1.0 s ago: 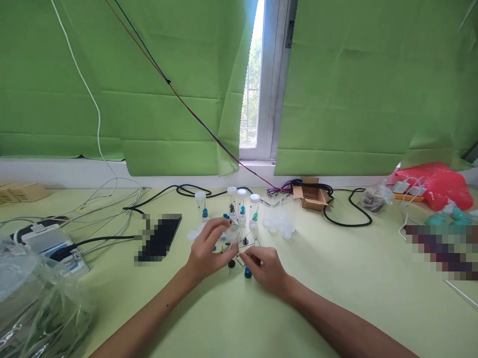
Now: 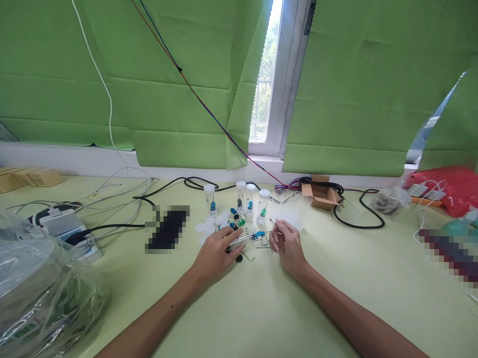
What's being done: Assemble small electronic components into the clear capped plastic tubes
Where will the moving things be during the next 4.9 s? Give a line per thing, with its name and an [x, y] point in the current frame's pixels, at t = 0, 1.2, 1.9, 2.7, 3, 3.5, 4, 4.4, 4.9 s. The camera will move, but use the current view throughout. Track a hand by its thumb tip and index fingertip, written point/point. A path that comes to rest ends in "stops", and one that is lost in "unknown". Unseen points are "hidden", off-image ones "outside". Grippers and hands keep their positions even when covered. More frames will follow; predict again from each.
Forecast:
blue component with metal leads: [258, 236] [247, 240] [246, 241] [243, 242] [239, 238] [238, 241] [237, 244] stops
right hand: [276, 220]/[276, 232] [265, 228]/[269, 237] [263, 230]/[265, 238] [260, 231]/[263, 237] [266, 226]/[267, 237] [262, 230]/[264, 241] [261, 232]/[264, 243] [259, 233]/[262, 244] [260, 237]/[256, 247]

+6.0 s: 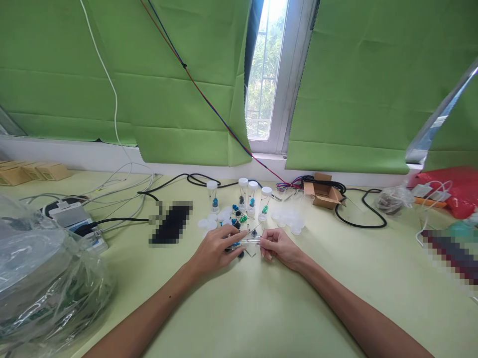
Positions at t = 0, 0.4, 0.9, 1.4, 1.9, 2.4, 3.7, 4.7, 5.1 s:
clear plastic tube: [243, 243] [245, 244] [246, 246] [244, 243] [225, 234] [232, 239] [231, 234] [232, 229] [233, 230]
blue component with metal leads: [235, 247] hidden hidden hidden [226, 239] hidden hidden [225, 237] [226, 238]
small metal hex key: [250, 254] [250, 254] [250, 254] [250, 254] [250, 254] [250, 254] [246, 244] [229, 290] [223, 291]
left hand: [243, 246]/[250, 234] [243, 249]/[250, 236] [243, 250]/[252, 238] [246, 247]/[251, 235] [234, 220]/[230, 220] [239, 227]/[235, 225] stops
right hand: [258, 241]/[264, 248] [257, 245]/[265, 249] [256, 247]/[267, 251] [256, 241]/[267, 247] [256, 234]/[260, 244] [250, 259]/[249, 253] [257, 245]/[254, 253] [244, 262]/[245, 257] [231, 296]/[232, 289]

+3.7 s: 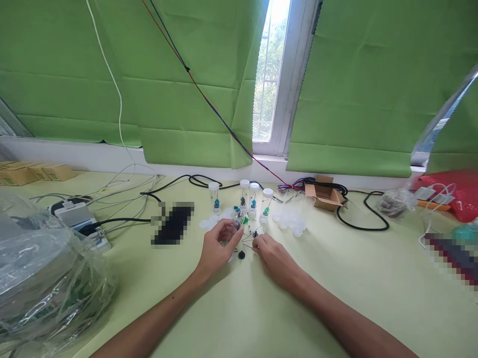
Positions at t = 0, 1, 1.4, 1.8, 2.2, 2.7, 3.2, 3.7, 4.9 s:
clear plastic tube: [233, 235] [234, 230] [234, 231] [235, 231] [235, 231] [235, 232] [235, 232] [236, 234] [247, 242]
blue component with metal leads: hidden [227, 238] [228, 239] [229, 239] [229, 239] [229, 240] [229, 240] [230, 241] [237, 250]
small metal hex key: [248, 246] [231, 292] [225, 292] [231, 281] [231, 278] [232, 280] [231, 282] [250, 238] [259, 236]
left hand: [242, 231]/[238, 227] [241, 231]/[236, 224] [241, 232]/[237, 225] [242, 232]/[238, 225] [242, 232]/[239, 226] [242, 233]/[238, 226] [242, 233]/[238, 225] [242, 234]/[240, 227] [250, 248]/[248, 237]
right hand: [259, 246]/[255, 254] [245, 263]/[246, 258] [232, 297]/[234, 290] [238, 282]/[237, 288] [234, 281]/[232, 281] [232, 285]/[232, 281] [237, 277]/[238, 285] [258, 241]/[256, 247] [266, 231]/[264, 235]

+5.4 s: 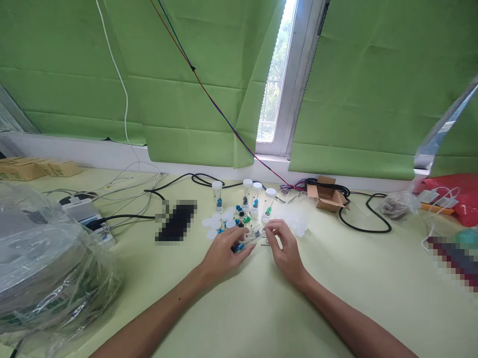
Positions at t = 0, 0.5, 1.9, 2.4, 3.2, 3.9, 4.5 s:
clear plastic tube: [249, 240] [250, 243] [259, 250] [257, 245] [259, 247] [256, 250] [254, 250]
blue component with metal leads: [239, 248] [242, 249] [258, 254] [259, 250] [265, 254] [263, 257] [262, 258]
white plastic tube cap: hidden hidden hidden [233, 226] [237, 232] [239, 231] [236, 236]
left hand: [252, 245]/[250, 235] [254, 246]/[253, 236] [215, 228]/[219, 224] [235, 214]/[238, 221] [239, 218]/[241, 232] [240, 225]/[239, 238] [247, 233]/[243, 239]
right hand: [269, 231]/[264, 232] [258, 242]/[258, 230] [262, 246]/[264, 235] [252, 251]/[254, 234] [252, 252]/[249, 233] [250, 256]/[247, 237] [249, 259]/[245, 237]

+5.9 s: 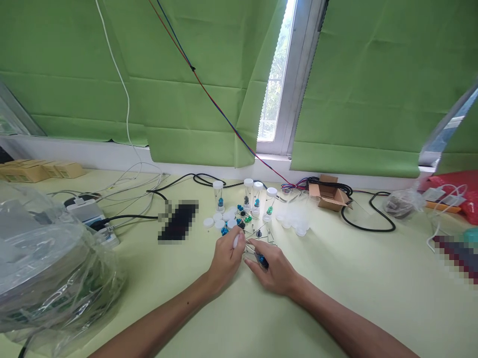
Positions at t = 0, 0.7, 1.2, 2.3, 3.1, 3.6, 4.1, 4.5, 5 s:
clear plastic tube: [254, 252] [262, 243] [257, 244] [234, 191] [235, 195] stops
blue component with metal leads: [262, 261] [267, 250] [262, 252] [233, 194] hidden hidden [233, 202] stops
white plastic tube cap: [236, 241] [249, 223] [246, 227] [232, 175] [235, 185] [233, 184] stops
left hand: [242, 234]/[241, 245] [254, 238]/[251, 215] [247, 232]/[251, 219] [236, 180]/[237, 171] [238, 190]/[240, 183] [237, 185]/[240, 178] [248, 246]/[254, 244] [249, 247]/[255, 247] [254, 256]/[263, 248]
right hand: [249, 262]/[245, 244] [256, 246]/[255, 235] [252, 251]/[250, 242] [258, 240]/[254, 237] [257, 242]/[253, 243] [257, 241]/[253, 243] [270, 229]/[265, 228] [278, 234]/[278, 223] [273, 236]/[273, 229]

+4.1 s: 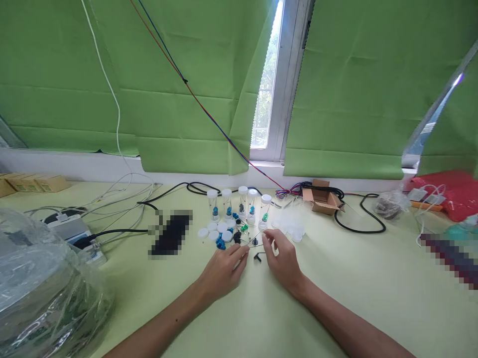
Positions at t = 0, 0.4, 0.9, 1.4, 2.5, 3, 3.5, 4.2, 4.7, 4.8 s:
left hand: [245, 256]/[251, 253] [246, 258]/[252, 257] [251, 267]/[260, 257] [254, 265]/[262, 256] [226, 243]/[225, 243] [237, 254]/[234, 262] [239, 247]/[238, 251] [247, 244]/[248, 249] [257, 261]/[257, 272] [258, 264]/[258, 274]
right hand: [267, 238]/[262, 236] [275, 241]/[274, 231] [270, 244]/[270, 237] [270, 244]/[270, 238] [269, 244]/[272, 244] [270, 244]/[272, 244] [268, 240]/[269, 231] [254, 253]/[251, 245] [260, 244]/[252, 242] [258, 244]/[251, 242]

